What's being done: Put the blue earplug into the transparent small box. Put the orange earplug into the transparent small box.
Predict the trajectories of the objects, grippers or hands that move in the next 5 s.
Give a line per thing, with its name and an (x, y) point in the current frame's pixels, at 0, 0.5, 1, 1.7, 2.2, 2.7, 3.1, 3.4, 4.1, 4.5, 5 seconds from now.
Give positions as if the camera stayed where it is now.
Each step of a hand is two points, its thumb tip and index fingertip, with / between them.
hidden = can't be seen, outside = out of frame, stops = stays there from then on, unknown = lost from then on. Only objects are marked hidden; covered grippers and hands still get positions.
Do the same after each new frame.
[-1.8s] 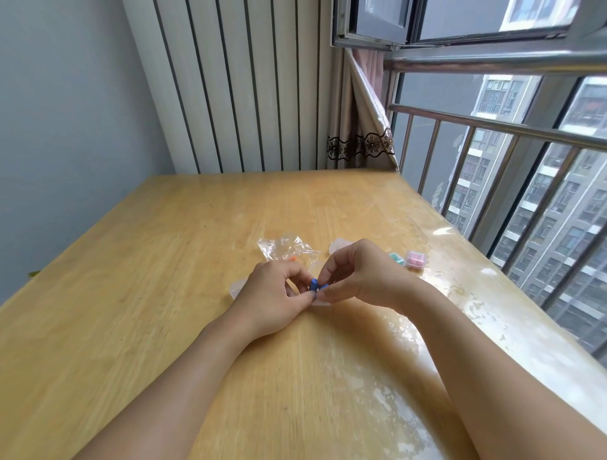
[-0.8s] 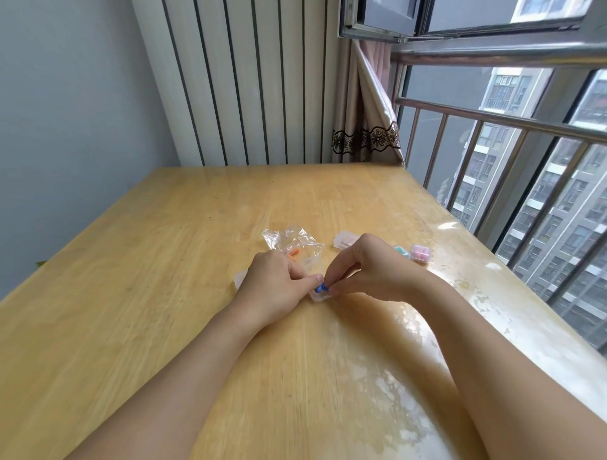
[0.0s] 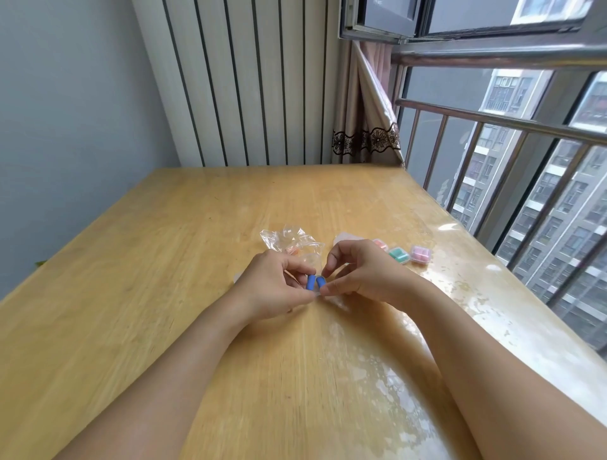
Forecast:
blue earplug: (311, 282) (312, 283) (313, 284) (312, 292) (311, 290) (340, 259) hidden hidden hidden hidden hidden
blue earplug: (321, 282) (320, 281) (320, 286) (320, 293) (316, 292) (346, 259) hidden hidden hidden hidden hidden
small transparent box: (322, 294) (322, 294) (319, 289) (316, 289) (313, 290) (342, 259) hidden hidden hidden hidden hidden
small transparent box: (238, 279) (238, 279) (238, 279) (238, 279) (245, 279) (251, 279) (301, 264) (308, 253) (310, 252) (312, 256) (306, 282)
left hand: (313, 293)/(315, 276) (304, 291)/(312, 277) (313, 284)/(310, 281) (322, 305)/(318, 279) (316, 301)/(318, 284) (263, 289)/(250, 263) (313, 280)/(307, 238) (315, 265)/(307, 238) (308, 258)/(321, 248) (316, 261)/(322, 253) (299, 284)/(291, 281)
right hand: (323, 295)/(332, 274) (320, 293)/(325, 280) (321, 282)/(321, 269) (326, 295)/(318, 283) (317, 300)/(312, 288) (330, 263)/(333, 252) (311, 262)/(311, 254) (316, 257)/(307, 262) (316, 253)/(312, 242) (318, 259)/(314, 243) (326, 273)/(319, 266)

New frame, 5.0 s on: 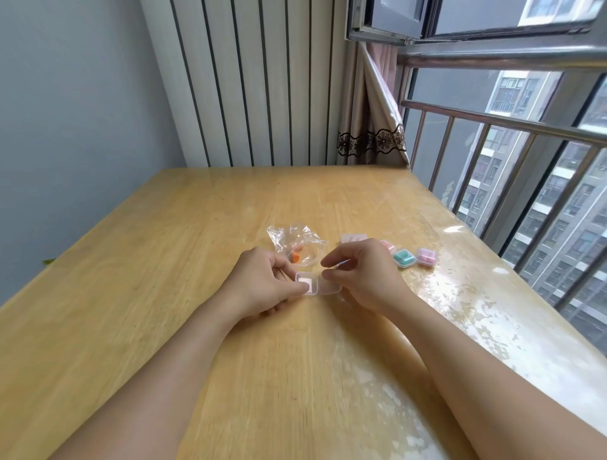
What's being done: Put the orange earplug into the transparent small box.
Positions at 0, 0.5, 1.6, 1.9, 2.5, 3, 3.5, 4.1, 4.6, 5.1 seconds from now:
small transparent box: (312, 284) (309, 288) (309, 288) (309, 288) (314, 292) (317, 297) (317, 297) (316, 296) (311, 292) (313, 289)
pair of orange earplugs: (295, 255) (295, 255) (309, 264) (305, 255) (321, 282) (320, 284) (315, 289) (314, 296) (307, 291) (309, 288)
clear plastic bag: (296, 244) (293, 240) (301, 249) (293, 247) (282, 241) stops
left hand: (305, 285)/(297, 282) (302, 258)/(294, 227) (302, 267)/(306, 249) (288, 259)/(291, 247) (313, 298)/(320, 277) (319, 290)/(316, 289) (313, 292)/(319, 284) (314, 306)/(317, 281) (308, 308)/(299, 275) (310, 306)/(306, 271)
right hand: (332, 274)/(325, 267) (312, 255)/(301, 255) (305, 267)/(313, 259) (307, 260)/(306, 255) (329, 289)/(312, 277) (328, 288)/(318, 272) (321, 287)/(319, 285) (324, 285)/(321, 280) (311, 293)/(308, 280) (312, 291)/(312, 281)

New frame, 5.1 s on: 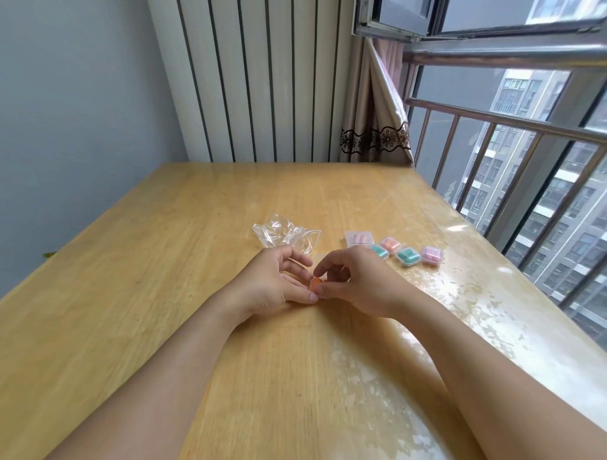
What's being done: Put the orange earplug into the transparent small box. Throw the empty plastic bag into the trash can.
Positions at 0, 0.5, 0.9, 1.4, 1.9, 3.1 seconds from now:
small transparent box: (317, 285) (323, 283) (317, 287) (330, 249) hidden hidden
pair of orange earplugs: (316, 284) (323, 285) (317, 288) (331, 250) hidden hidden
clear plastic bag: (286, 236) (286, 236) (286, 236) (293, 241) (336, 226) outside
left hand: (315, 303)/(310, 267) (327, 299)/(319, 257) (321, 291)/(320, 280) (302, 258)/(286, 228) (319, 222)/(319, 235) outside
right hand: (316, 288)/(316, 278) (323, 272)/(324, 269) (316, 290)/(318, 285) (337, 250)/(328, 246) (328, 234)/(340, 220) outside

